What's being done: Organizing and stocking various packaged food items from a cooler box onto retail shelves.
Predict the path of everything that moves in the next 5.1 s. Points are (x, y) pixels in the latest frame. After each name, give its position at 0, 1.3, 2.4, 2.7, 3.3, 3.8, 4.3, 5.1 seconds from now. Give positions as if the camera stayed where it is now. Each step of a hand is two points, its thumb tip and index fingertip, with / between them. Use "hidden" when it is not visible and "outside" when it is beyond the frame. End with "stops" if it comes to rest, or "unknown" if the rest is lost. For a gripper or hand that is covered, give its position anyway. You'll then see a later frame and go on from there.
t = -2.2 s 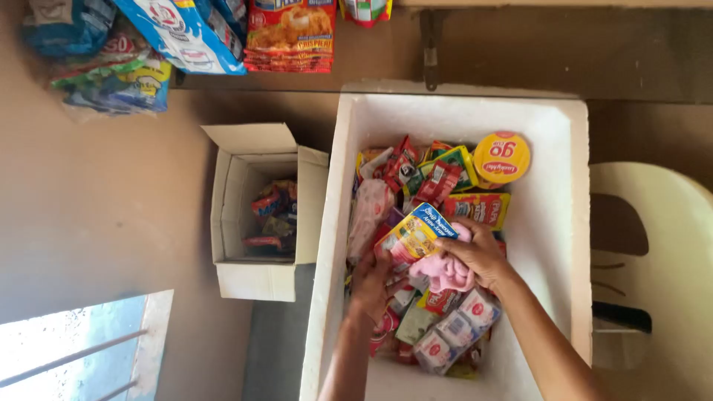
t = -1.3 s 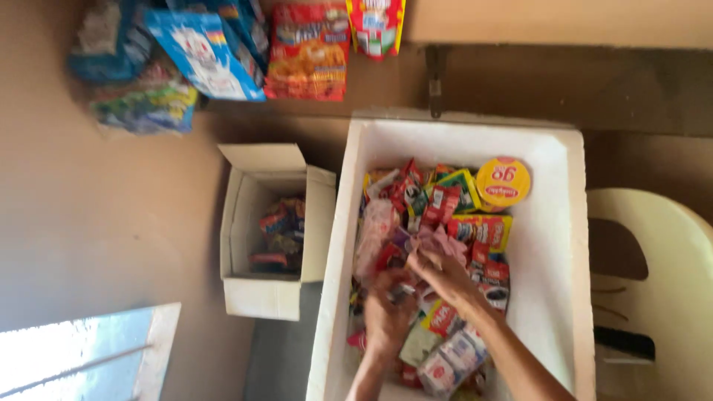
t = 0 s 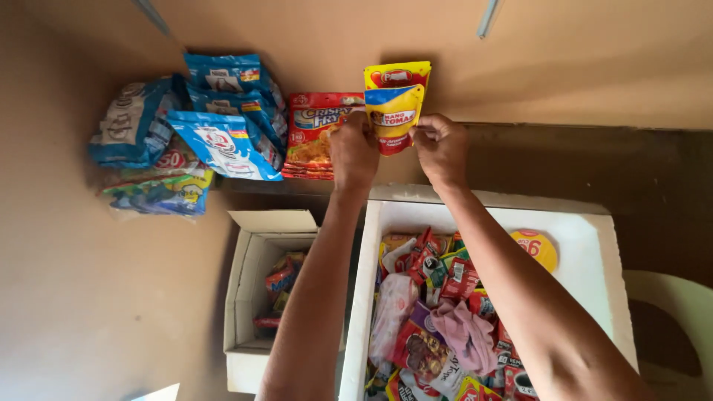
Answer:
yellow Mang Tomas sauce pouch: (394, 117) (383, 127) stops
pink cloth: (465, 334) outside (433, 311) (411, 359) (428, 323) (445, 314) (468, 371) (468, 371)
Papa banana ketchup pouch: (481, 303) (477, 325) (400, 340) (398, 372) (397, 354) (406, 350) (437, 346) (390, 148)
left hand: (369, 128)/(369, 121) (448, 337)/(444, 337) (373, 343)/(384, 340) (379, 343)/(396, 327) (381, 360)/(381, 348) (377, 358)/(377, 352) (414, 352)/(414, 335) (369, 160)/(366, 149)
right hand: (411, 132)/(412, 128) outside (440, 339)/(420, 317) (412, 378)/(410, 352) (426, 348)/(421, 349) (453, 342)/(453, 309) (455, 350)/(450, 327) (401, 164)/(412, 148)

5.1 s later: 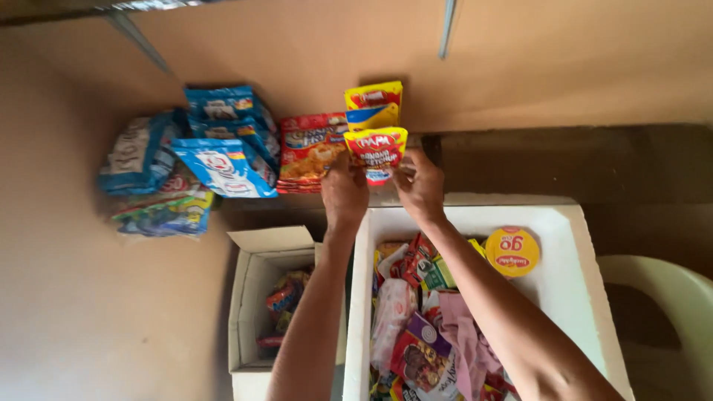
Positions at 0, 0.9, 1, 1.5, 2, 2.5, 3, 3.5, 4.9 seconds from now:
pink cloth: (470, 343) (454, 318) (455, 325) (465, 355) (495, 362) (417, 331) (428, 319) (446, 336) (459, 317)
green Datu Puti pouch: (440, 271) (440, 271) (440, 271) (459, 267) (424, 331) (411, 369) (413, 354) (413, 349) (423, 362)
left hand: (359, 166)/(355, 157) (437, 271)/(443, 246) (446, 285)/(430, 253) (443, 273)/(440, 265) (432, 334)/(423, 316) (410, 365)/(407, 345) (410, 367)/(412, 352) (410, 362)/(407, 343) (398, 363)/(398, 359)
right hand: (388, 168)/(396, 153) (450, 360)/(446, 324) (456, 359)/(449, 325) (463, 388)/(463, 352) (499, 361)/(498, 343) (409, 329)/(401, 321) (431, 334)/(416, 310) (454, 360)/(441, 338) (453, 358)/(438, 324)

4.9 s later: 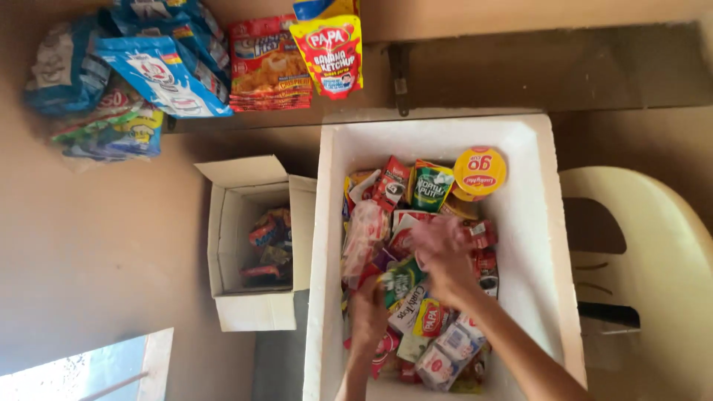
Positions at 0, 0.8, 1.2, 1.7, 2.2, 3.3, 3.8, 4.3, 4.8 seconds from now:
pink cloth: (437, 237) (433, 252) (433, 252) (433, 252) (433, 252) (419, 242) (371, 254) (388, 275) (385, 261)
green Datu Puti pouch: (402, 280) (438, 183) (425, 27) (403, 19) (395, 24) stops
green Datu Puti pouch: (430, 186) (430, 186) (430, 186) (430, 186) (430, 186) (386, 272) (394, 296) (384, 255) (387, 290)
left hand: (377, 282)/(378, 279) (411, 194)/(407, 176) (425, 67)/(378, 25) (412, 71)/(377, 38) (413, 154)/(416, 148) (383, 282)/(373, 277) (383, 280)/(378, 270) (378, 277)/(375, 265) (372, 275)/(380, 275)
right hand: (429, 275)/(416, 245) (442, 198)/(443, 175) (424, 56)/(429, 26) (406, 53)/(414, 23) (434, 126)/(434, 127) (430, 280)/(414, 242) (384, 269)/(366, 263) (406, 300)/(373, 281) (392, 282)/(375, 267)

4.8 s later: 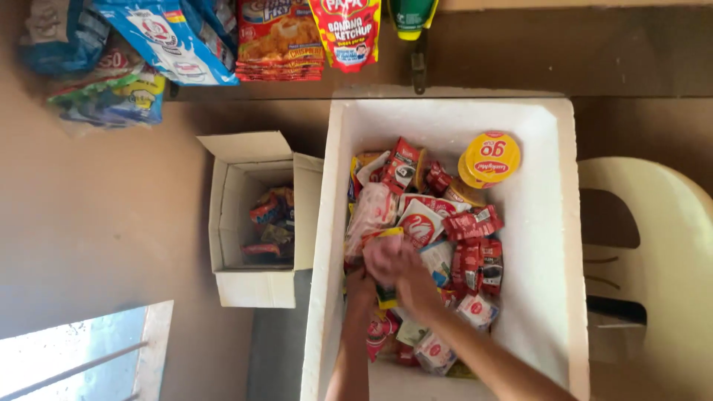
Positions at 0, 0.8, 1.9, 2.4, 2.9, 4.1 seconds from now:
pink cloth: (388, 256) (403, 286) (410, 242) (423, 243) (461, 254) (459, 270)
green Datu Puti pouch: (387, 284) (389, 259) (385, 286) (386, 286) (393, 275) (446, 30)
left hand: (373, 268)/(380, 269) (376, 266)/(386, 271) (367, 284)/(372, 287) (365, 280)/(366, 281) (367, 275)/(371, 275) (429, 57)/(400, 7)
right hand: (393, 278)/(377, 261) (414, 312)/(397, 289) (409, 256)/(397, 253) (429, 263)/(431, 234) (447, 290)/(434, 234) (446, 49)/(448, 29)

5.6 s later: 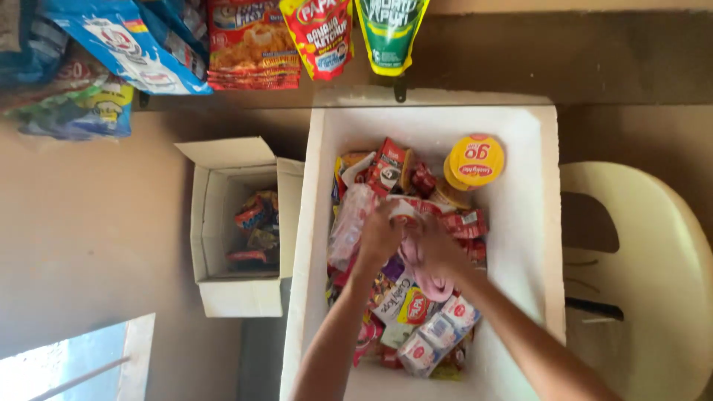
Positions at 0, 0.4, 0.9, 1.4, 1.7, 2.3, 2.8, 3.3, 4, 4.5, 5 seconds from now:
pink cloth: (426, 265) (427, 265) (426, 275) (428, 271) (424, 253) (401, 245) (409, 238) (392, 278) (423, 247) (396, 249) (421, 251)
white Silver Swan soy sauce pouch: (403, 216) (407, 221) (422, 233) (386, 252) (371, 270) (373, 275) (376, 273) (372, 271) (387, 288) (379, 297) (382, 307)
left hand: (395, 218)/(397, 200) (413, 240)/(394, 204) (404, 216)/(401, 212) (370, 269)/(362, 262) (358, 284)/(357, 276) (363, 284)/(367, 296) (359, 289)/(361, 297) (371, 286)/(372, 295) (378, 291)/(375, 282) (368, 296)/(370, 288) (369, 298)/(370, 278)
right hand: (415, 267)/(405, 223) (423, 291)/(403, 263) (432, 302)/(413, 270) (432, 290)/(420, 272) (429, 261)/(423, 233) (395, 253)/(390, 234) (411, 237)/(405, 219) (395, 283)/(381, 245) (416, 270)/(418, 249) (413, 280)/(395, 247) (420, 265)/(444, 236)

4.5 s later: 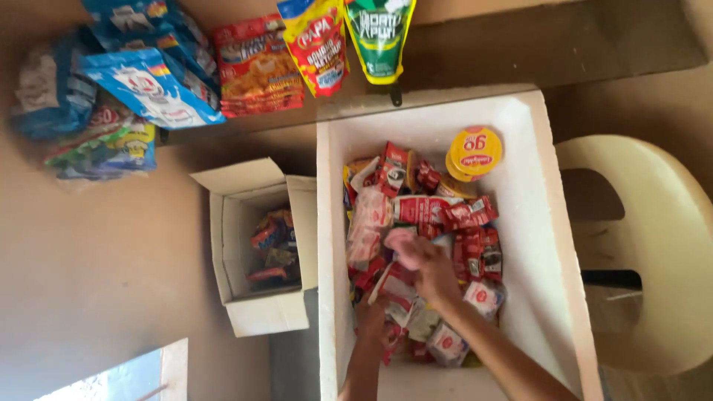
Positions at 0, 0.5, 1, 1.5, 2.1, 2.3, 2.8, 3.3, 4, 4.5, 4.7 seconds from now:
pink cloth: (405, 247) (429, 244) (440, 270) stops
white Silver Swan soy sauce pouch: (396, 292) (398, 283) (407, 198) (332, 68) (332, 62) (331, 66) (324, 63) (334, 67) (391, 41) stops
left hand: (385, 297)/(386, 290) (386, 290)/(385, 273) (391, 231)/(385, 204) (335, 104)/(302, 76) (336, 102)/(304, 73) (336, 109)/(295, 71) (338, 114)/(297, 78) (346, 109)/(314, 78) (392, 84)/(368, 77) (396, 95)/(367, 82) (377, 112)/(363, 101)
right hand: (425, 273)/(404, 244) (429, 256)/(447, 225) (419, 208)/(424, 175) (341, 100)/(353, 60) (342, 99)/(349, 68) (343, 105)/(356, 68) (348, 116)/(361, 65) (348, 109)/(357, 77) (406, 82)/(409, 69) (395, 94)/(409, 47) (420, 94)/(439, 56)

